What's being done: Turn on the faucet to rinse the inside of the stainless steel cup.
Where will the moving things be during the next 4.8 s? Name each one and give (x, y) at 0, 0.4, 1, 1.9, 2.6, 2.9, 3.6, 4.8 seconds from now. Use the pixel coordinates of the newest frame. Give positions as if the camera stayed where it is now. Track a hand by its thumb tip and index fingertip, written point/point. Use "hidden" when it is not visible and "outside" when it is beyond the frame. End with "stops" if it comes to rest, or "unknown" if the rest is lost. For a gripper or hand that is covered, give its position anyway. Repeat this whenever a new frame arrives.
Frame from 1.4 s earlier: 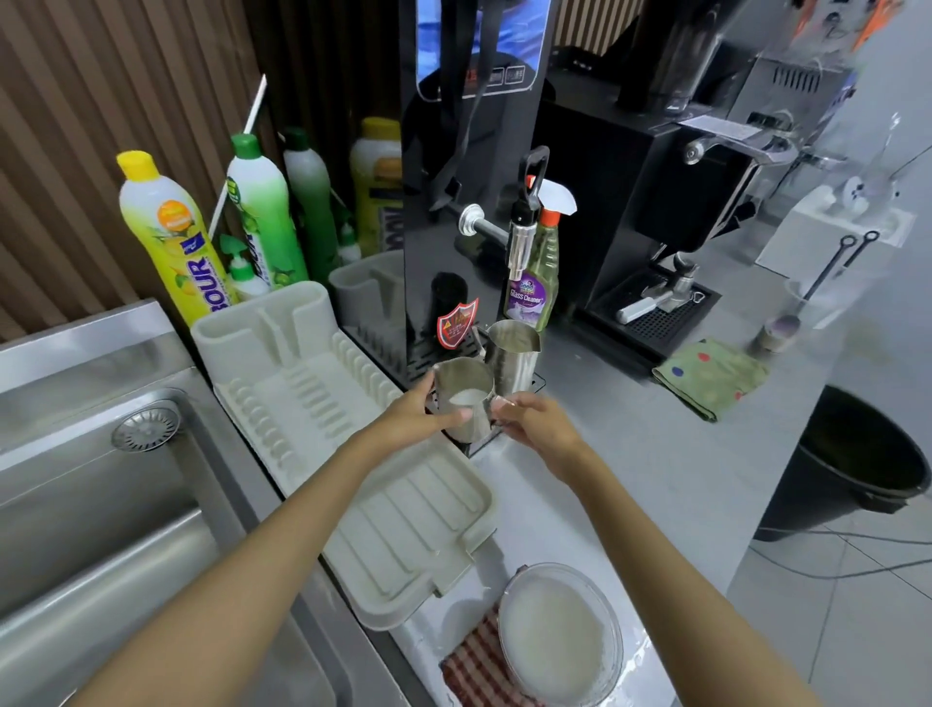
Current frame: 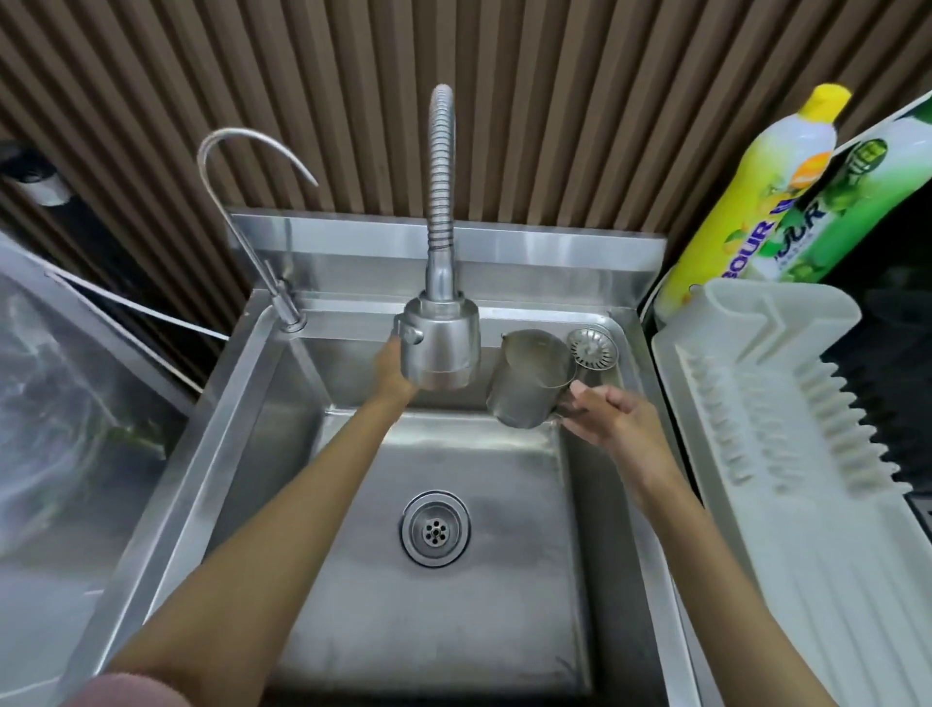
small stainless steel cup: (527, 379) (518, 379) (524, 391) (458, 418) (443, 442) (470, 463) (446, 417) (435, 423)
right hand: (571, 387)/(568, 404) (557, 390)/(557, 408) (565, 404)/(563, 424) (496, 416)/(518, 438) (495, 426)/(500, 442) (509, 422)/(518, 441) (493, 418)/(508, 436) (483, 418)/(501, 433)

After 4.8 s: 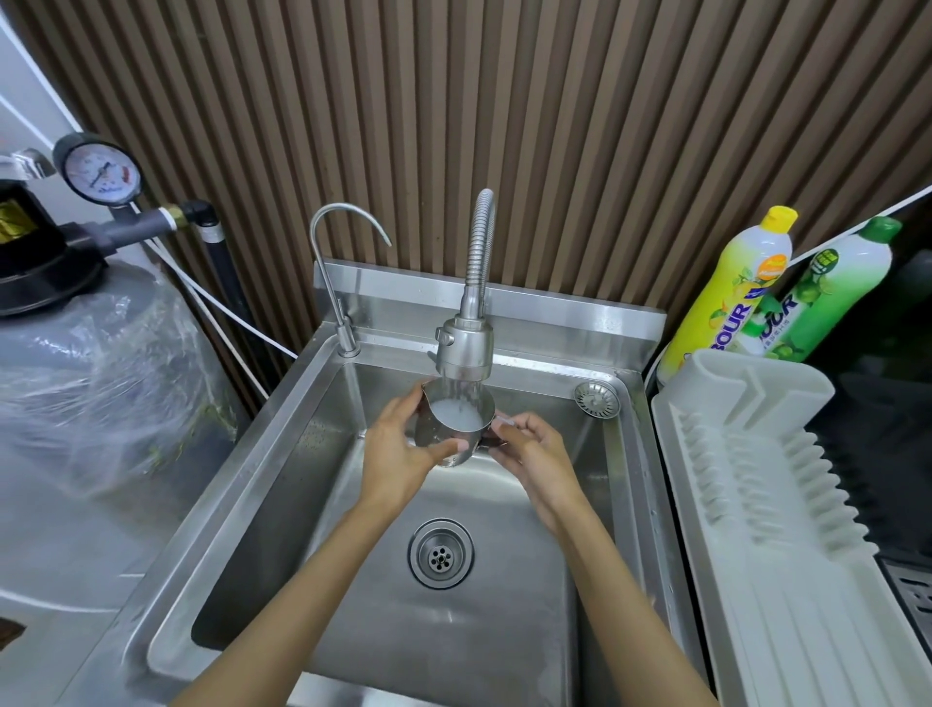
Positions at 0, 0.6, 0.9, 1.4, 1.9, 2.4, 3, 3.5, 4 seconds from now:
small stainless steel cup: (454, 421) (469, 449) (477, 428) (452, 430) (472, 441) (453, 423) (461, 448) (458, 439) (459, 424)
left hand: (468, 448)/(437, 376) (489, 445)/(450, 405) (491, 450)/(471, 404) (484, 434)/(439, 379) (483, 461)/(456, 422) (468, 443)/(435, 373) (483, 452)/(446, 397) (478, 455)/(439, 397) (435, 421)/(439, 436)
right hand: (492, 423)/(504, 434) (502, 424)/(508, 436) (510, 423)/(519, 431) (493, 421)/(499, 431) (501, 430)/(516, 438) (491, 428)/(501, 440) (500, 428)/(505, 440) (487, 424)/(495, 441) (486, 417)/(488, 417)

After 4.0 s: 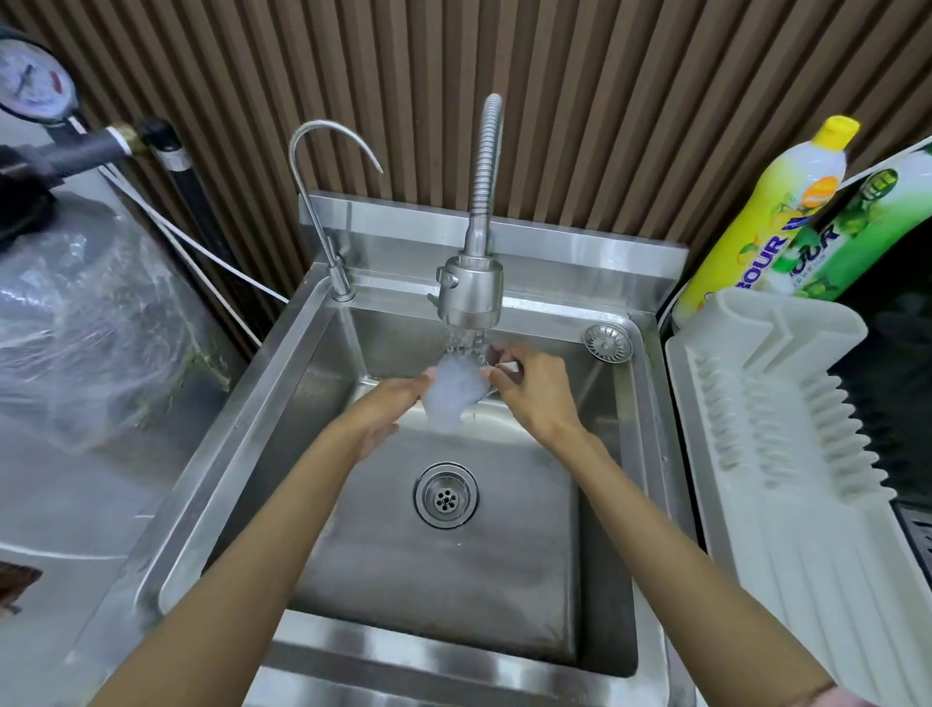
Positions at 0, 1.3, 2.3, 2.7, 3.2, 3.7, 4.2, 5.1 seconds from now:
small stainless steel cup: (463, 373) (475, 357) (452, 399) (451, 396) (458, 400) (464, 400) (466, 400) (456, 391)
left hand: (437, 370)/(442, 385) (454, 370)/(445, 338) (466, 408)/(443, 354) (475, 409)/(448, 351) (479, 430)/(453, 363) (476, 435)/(455, 369) (478, 435)/(454, 365) (475, 421)/(444, 348)
right hand: (493, 365)/(494, 366) (503, 341)/(514, 356) (493, 381)/(489, 390) (493, 384)/(491, 396) (496, 401)/(499, 411) (502, 404)/(508, 414) (505, 402)/(514, 417) (497, 395)/(501, 406)

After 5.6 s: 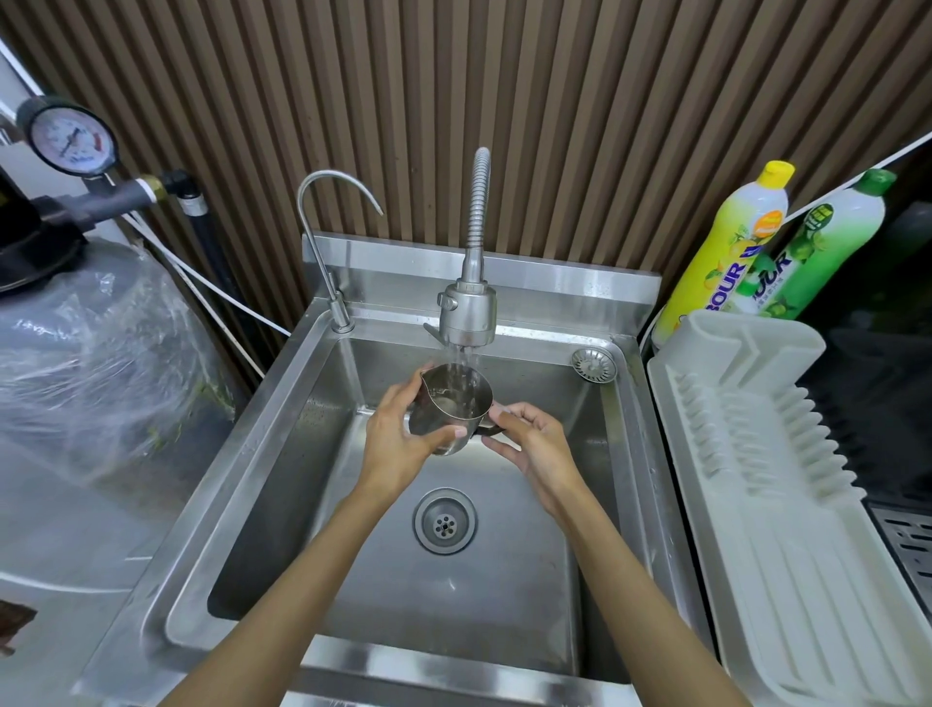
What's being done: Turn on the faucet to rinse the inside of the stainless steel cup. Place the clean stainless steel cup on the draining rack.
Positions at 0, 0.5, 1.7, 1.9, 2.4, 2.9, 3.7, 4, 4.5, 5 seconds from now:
small stainless steel cup: (450, 408) (449, 414) (467, 421) (464, 417) (456, 414) (450, 395) (462, 391) (463, 385) (669, 390) (785, 413)
left hand: (469, 431)/(438, 363) (471, 437)/(440, 368) (476, 437)/(452, 391) (477, 436)/(449, 387) (471, 431)/(443, 378) (395, 362)/(433, 396) (472, 404)/(475, 400) (477, 422)/(453, 371) (652, 418)/(655, 360) (758, 431)/(780, 376)
right hand: (489, 411)/(493, 421) (490, 407)/(490, 427) (490, 397)/(510, 417) (491, 398)/(512, 416) (481, 397)/(502, 418) (465, 374)/(494, 393) (478, 426)/(478, 400) (438, 396)/(478, 337) (663, 416)/(690, 349) (791, 436)/(808, 378)

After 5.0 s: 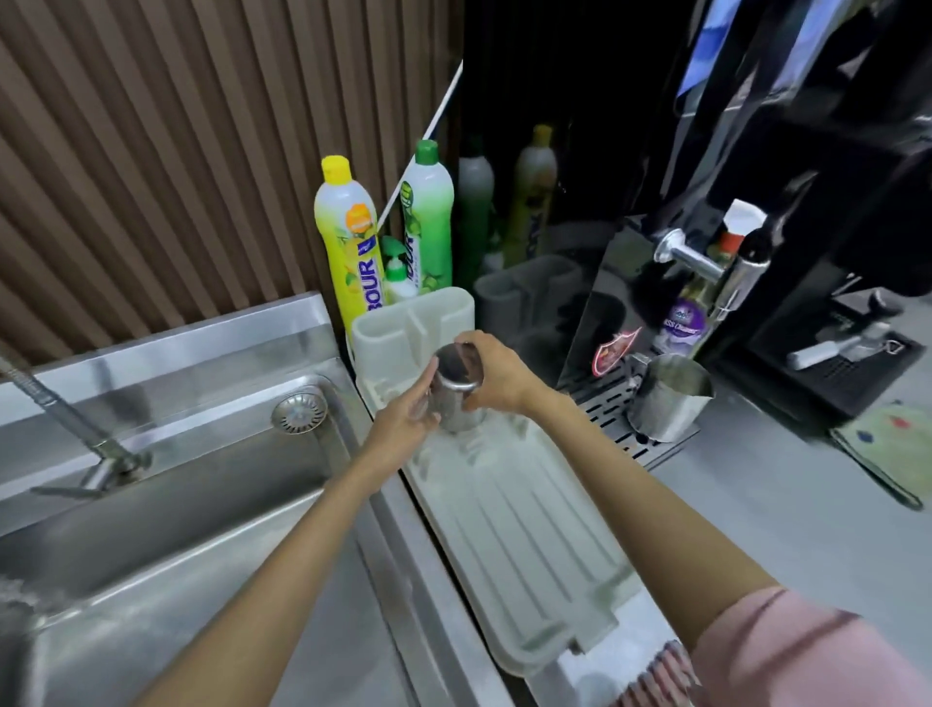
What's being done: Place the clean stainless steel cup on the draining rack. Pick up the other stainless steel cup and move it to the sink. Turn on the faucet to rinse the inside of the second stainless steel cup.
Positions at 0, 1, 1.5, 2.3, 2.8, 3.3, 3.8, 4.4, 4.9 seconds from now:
small stainless steel cup: (457, 383) (467, 400) stops
stainless steel cup with spout: (670, 398) (670, 398) (671, 400) (606, 414) (268, 500) (39, 601) (66, 647) (62, 598) (60, 600)
left hand: (434, 419)/(432, 357) (650, 401)/(658, 382) (671, 373)/(648, 387) (619, 422)/(604, 379) (302, 516)/(241, 480) (62, 631)/outside (64, 667)/outside (76, 634)/outside (75, 631)/outside
right hand: (463, 406)/(458, 344) (642, 460)/(636, 451) (693, 419)/(705, 404) (646, 429)/(652, 450) (290, 486)/(304, 501) (93, 590)/(85, 607) (105, 592)/(105, 609) (102, 580)/(109, 591) (108, 576)/(107, 589)

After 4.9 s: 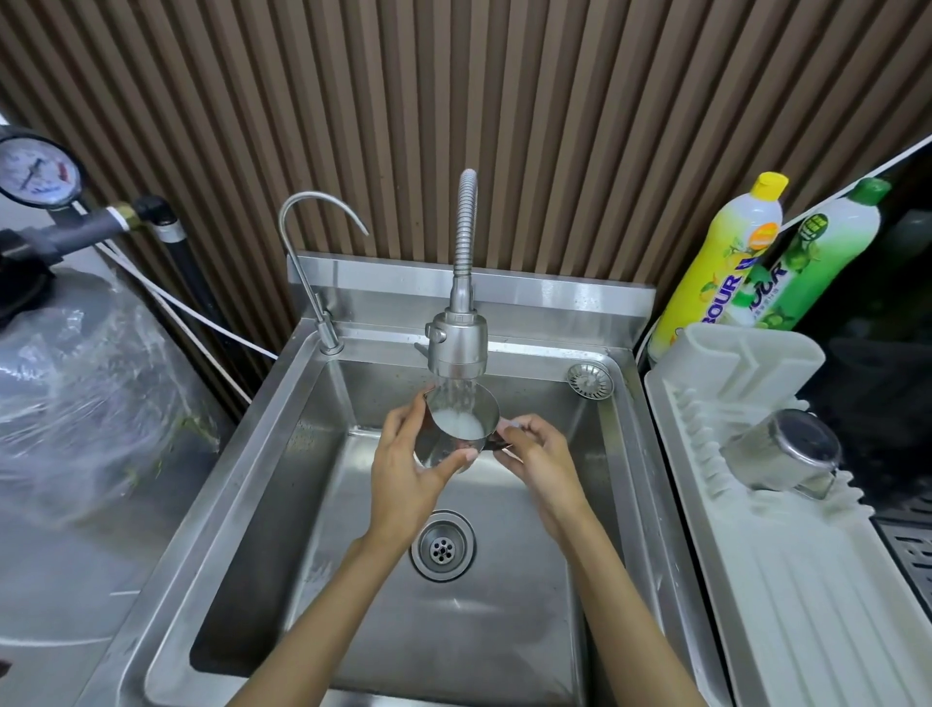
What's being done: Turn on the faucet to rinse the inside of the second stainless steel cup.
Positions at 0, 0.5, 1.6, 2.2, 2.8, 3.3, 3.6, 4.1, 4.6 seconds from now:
stainless steel cup with spout: (457, 424) (454, 438) (446, 415) (448, 453) (453, 442) (453, 415) (447, 424) (454, 446) (445, 426)
left hand: (474, 450)/(429, 383) (476, 454)/(427, 386) (473, 442)/(428, 370) (472, 459)/(425, 398) (476, 464)/(433, 405) (472, 441)/(431, 370) (469, 446)/(429, 373) (468, 467)/(439, 406) (415, 405)/(435, 435)
right hand: (497, 426)/(498, 435) (494, 426)/(498, 437) (488, 420)/(491, 426) (489, 427)/(494, 438) (487, 434)/(502, 445) (493, 421)/(508, 434) (491, 420)/(497, 438) (474, 433)/(489, 451) (467, 413)/(478, 412)

